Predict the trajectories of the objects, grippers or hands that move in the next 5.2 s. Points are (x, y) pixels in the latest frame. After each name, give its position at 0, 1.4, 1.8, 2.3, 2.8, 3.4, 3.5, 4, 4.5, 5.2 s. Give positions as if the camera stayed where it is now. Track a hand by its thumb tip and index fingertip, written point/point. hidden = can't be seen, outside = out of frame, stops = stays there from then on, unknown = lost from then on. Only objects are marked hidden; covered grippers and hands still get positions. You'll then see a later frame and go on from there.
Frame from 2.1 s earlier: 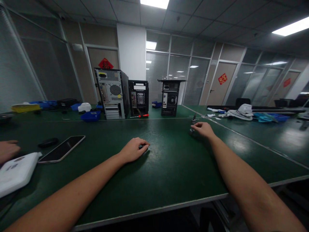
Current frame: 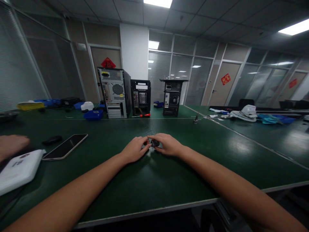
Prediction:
small metal block assembly: (155, 142) (171, 130) (196, 130) (200, 132) (199, 132) (200, 133) (200, 133) (200, 133) (176, 131) (163, 135)
right hand: (156, 148)/(148, 137) (170, 131)/(169, 130) (196, 127)/(195, 128) (200, 124)/(200, 122) (200, 128)/(200, 128) (200, 129)/(200, 129) (201, 129)/(201, 130) (198, 130)/(199, 130) (177, 135)/(172, 126) (164, 139)/(157, 133)

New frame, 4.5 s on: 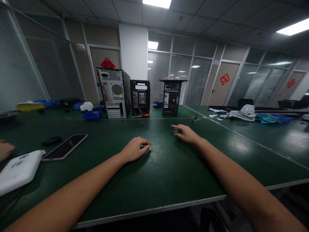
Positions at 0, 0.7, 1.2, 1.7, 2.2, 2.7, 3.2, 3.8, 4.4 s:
small metal block assembly: (176, 131) (163, 134) (153, 144) (192, 129) (194, 131) (194, 131) (195, 131) (195, 131) (185, 130)
right hand: (176, 135)/(172, 126) (163, 139)/(156, 132) (152, 146)/(152, 144) (190, 125)/(189, 126) (197, 122)/(196, 120) (194, 127)/(192, 126) (195, 127)/(194, 127) (194, 129)/(196, 130) (184, 133)/(180, 126)

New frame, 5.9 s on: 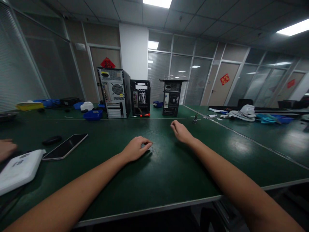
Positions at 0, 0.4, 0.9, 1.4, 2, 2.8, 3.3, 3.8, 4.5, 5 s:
small metal block assembly: hidden (195, 130) (197, 131) (197, 130) (197, 130) (196, 131) (195, 132) (173, 133) (158, 139) (154, 143)
right hand: (172, 127)/(171, 127) (195, 125)/(193, 128) (198, 123)/(199, 124) (198, 126)/(197, 127) (200, 126)/(199, 126) (197, 129)/(197, 129) (195, 129)/(194, 127) (173, 137)/(167, 128) (158, 143)/(153, 139) (152, 146)/(152, 144)

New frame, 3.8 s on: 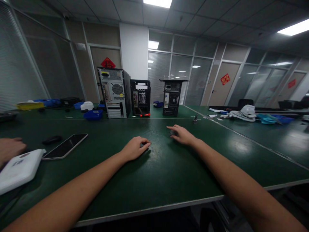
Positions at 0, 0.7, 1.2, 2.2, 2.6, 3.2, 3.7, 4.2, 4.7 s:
small metal block assembly: (173, 133) (158, 139) (154, 143) (198, 131) stops
right hand: (173, 137)/(167, 128) (158, 143)/(153, 139) (152, 146)/(151, 144) (201, 122)/(200, 120) (200, 126)/(197, 124) (200, 127)/(200, 126) (197, 127)/(199, 128) (197, 127)/(199, 128) (197, 127)/(196, 126)

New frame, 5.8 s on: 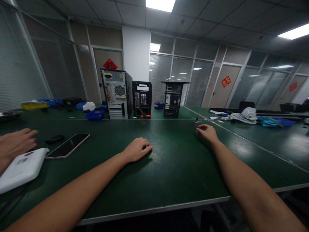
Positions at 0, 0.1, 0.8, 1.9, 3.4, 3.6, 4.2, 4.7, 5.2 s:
small metal block assembly: (198, 133) (198, 133) (197, 133) (196, 134) (157, 145) (156, 144) (156, 145) (154, 146) (178, 136)
right hand: (197, 129)/(198, 128) (197, 130)/(199, 129) (196, 130)/(197, 129) (195, 131)/(196, 130) (155, 149)/(152, 145) (154, 151)/(149, 142) (156, 149)/(153, 145) (153, 149)/(152, 147) (181, 127)/(181, 129)

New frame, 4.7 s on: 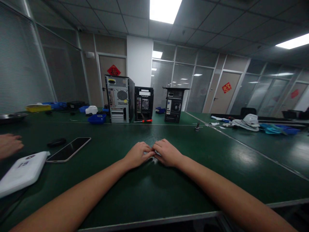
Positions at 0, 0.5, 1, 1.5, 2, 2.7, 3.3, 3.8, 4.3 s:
small metal block assembly: (155, 152) (180, 142) (196, 136) (198, 137) (198, 137) stops
right hand: (153, 155)/(153, 153) (182, 133)/(182, 135) (195, 133)/(194, 136) (196, 134)/(196, 132) (198, 135)/(196, 134) (198, 135)/(198, 135) (197, 136)/(198, 136) (198, 136)/(198, 137) (195, 137)/(194, 135)

